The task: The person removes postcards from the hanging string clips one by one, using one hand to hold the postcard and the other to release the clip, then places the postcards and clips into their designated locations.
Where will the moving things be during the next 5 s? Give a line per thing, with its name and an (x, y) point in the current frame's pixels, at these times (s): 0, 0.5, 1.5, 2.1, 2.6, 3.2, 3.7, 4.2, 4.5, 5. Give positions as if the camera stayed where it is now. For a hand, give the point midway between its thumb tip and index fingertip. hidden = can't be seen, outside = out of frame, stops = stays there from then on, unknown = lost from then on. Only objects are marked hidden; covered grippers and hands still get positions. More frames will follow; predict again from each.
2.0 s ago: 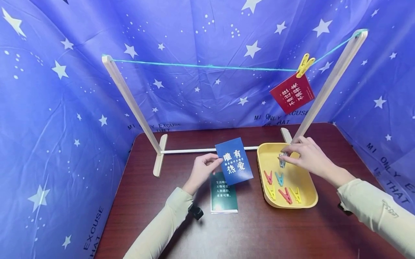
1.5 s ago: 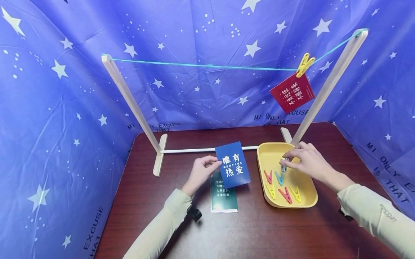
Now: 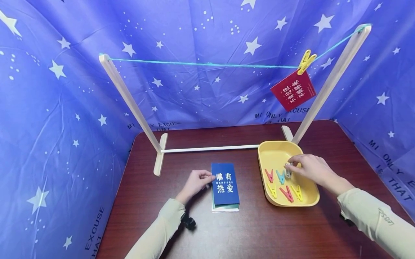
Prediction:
left hand: (220, 179) (219, 181) (216, 183) (215, 183) (215, 183) (214, 181) (219, 168) (241, 146) (255, 129) (269, 104)
right hand: (293, 166) (293, 168) (298, 170) (295, 173) (295, 172) (297, 172) (292, 167) (294, 157) (302, 144) (320, 93)

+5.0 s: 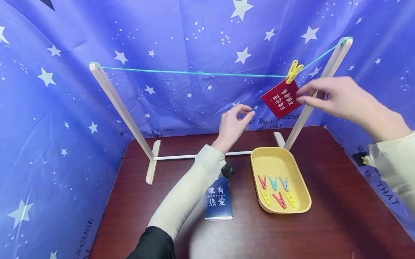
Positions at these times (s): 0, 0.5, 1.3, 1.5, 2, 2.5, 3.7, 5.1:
red postcard: (283, 99) (283, 99) (286, 100) (288, 103) (283, 103) (285, 104) (275, 103) (261, 111)
left hand: (260, 111) (266, 102) (271, 99) (271, 101) (271, 100) (271, 101) (260, 102) (248, 110)
right hand: (307, 100) (310, 61) (301, 65) (301, 66) (303, 73) (304, 72) (311, 58) (317, 68)

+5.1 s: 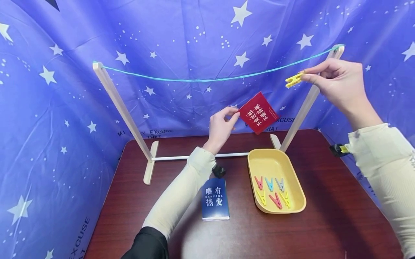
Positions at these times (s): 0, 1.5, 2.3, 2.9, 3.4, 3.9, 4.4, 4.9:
red postcard: (258, 113) (249, 134) (241, 145) (236, 154) (232, 159) (229, 167) (224, 173) (218, 179)
yellow clothespin: (294, 80) (281, 116) (276, 128) (270, 135) (268, 139) (265, 146) (263, 154) (262, 162)
left hand: (246, 112) (237, 124) (231, 130) (228, 138) (224, 141) (221, 148) (216, 154) (210, 161)
right hand: (311, 73) (291, 112) (284, 125) (279, 131) (276, 135) (272, 143) (269, 151) (269, 157)

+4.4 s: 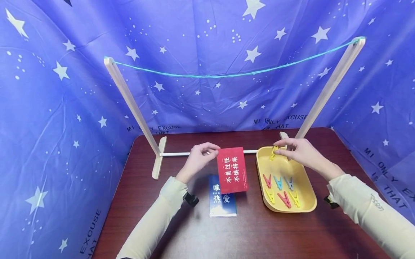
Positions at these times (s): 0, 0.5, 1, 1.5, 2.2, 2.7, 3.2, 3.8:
red postcard: (232, 170) (226, 177) (222, 185) (221, 190) (222, 193) stops
yellow clothespin: (273, 153) (272, 160) (270, 164) (270, 167) (271, 168) (269, 170) (269, 168) (267, 166)
left hand: (224, 151) (218, 158) (215, 166) (214, 171) (217, 174) (216, 176) stops
right hand: (280, 149) (279, 156) (277, 159) (276, 162) (277, 164) (275, 165) (273, 162) (271, 161)

